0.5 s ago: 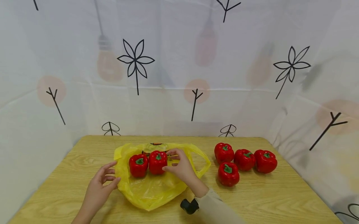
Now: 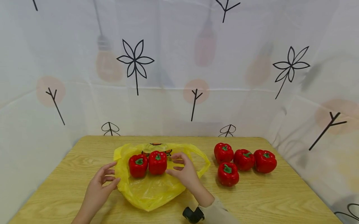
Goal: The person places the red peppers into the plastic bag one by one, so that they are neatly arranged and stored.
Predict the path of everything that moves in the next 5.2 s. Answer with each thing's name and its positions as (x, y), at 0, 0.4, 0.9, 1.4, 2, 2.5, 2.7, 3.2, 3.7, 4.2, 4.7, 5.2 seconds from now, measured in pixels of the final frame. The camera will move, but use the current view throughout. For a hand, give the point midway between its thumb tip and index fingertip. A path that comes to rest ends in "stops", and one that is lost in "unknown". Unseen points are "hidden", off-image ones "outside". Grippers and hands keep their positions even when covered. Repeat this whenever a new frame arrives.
right hand: (173, 164) (179, 164) (187, 164) (198, 163) (209, 163) (217, 163) (220, 163) (227, 164) (235, 167) (238, 170) (234, 173) (232, 173)

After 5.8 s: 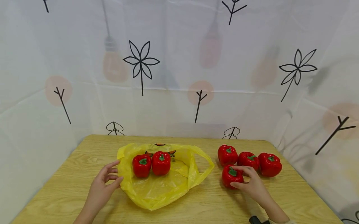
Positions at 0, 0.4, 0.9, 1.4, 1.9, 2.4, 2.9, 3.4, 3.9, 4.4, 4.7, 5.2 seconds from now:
red bell pepper: (233, 177) (234, 176) (234, 174) (232, 171) (229, 168) (223, 165) (218, 162) (206, 158) (195, 155) (188, 153) (185, 152) (180, 155)
right hand: (237, 176) (238, 175) (239, 173) (238, 170) (234, 167) (228, 164) (224, 162) (211, 157) (200, 155) (193, 151) (189, 151) (184, 154)

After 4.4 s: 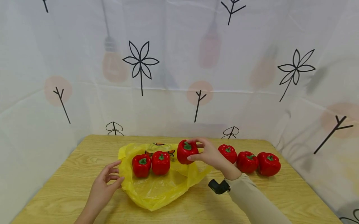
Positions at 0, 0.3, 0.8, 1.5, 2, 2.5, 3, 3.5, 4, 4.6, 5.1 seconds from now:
red bell pepper: (187, 152) (184, 152) (180, 154) (179, 163) stops
right hand: (192, 150) (188, 150) (184, 153) (182, 162) (182, 161) (184, 157) (190, 157) (197, 160) (202, 165) (216, 165) (228, 166)

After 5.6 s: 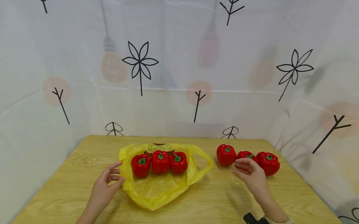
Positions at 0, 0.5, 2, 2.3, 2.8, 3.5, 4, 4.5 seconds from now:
right hand: (240, 166) (250, 167) (273, 169) (277, 167) (280, 163) (276, 159) (274, 160) (277, 159)

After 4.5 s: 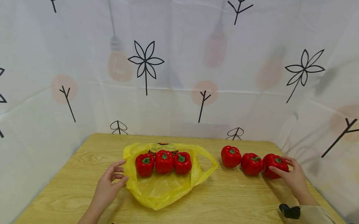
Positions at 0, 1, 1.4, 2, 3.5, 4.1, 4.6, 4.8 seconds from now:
red bell pepper: (275, 166) (280, 162) (280, 160) (276, 160) (257, 159) (248, 160) (241, 160) (238, 160)
right hand: (283, 162) (289, 158) (289, 157) (286, 155) (265, 154) (257, 156) (249, 156) (246, 156)

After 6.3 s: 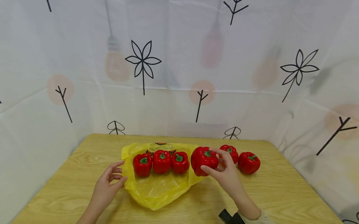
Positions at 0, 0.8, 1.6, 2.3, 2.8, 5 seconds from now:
red bell pepper: (204, 161) (187, 167) (171, 173) (157, 180) (146, 181) (146, 181)
right hand: (211, 158) (194, 164) (174, 169) (159, 178) (152, 182) (198, 170)

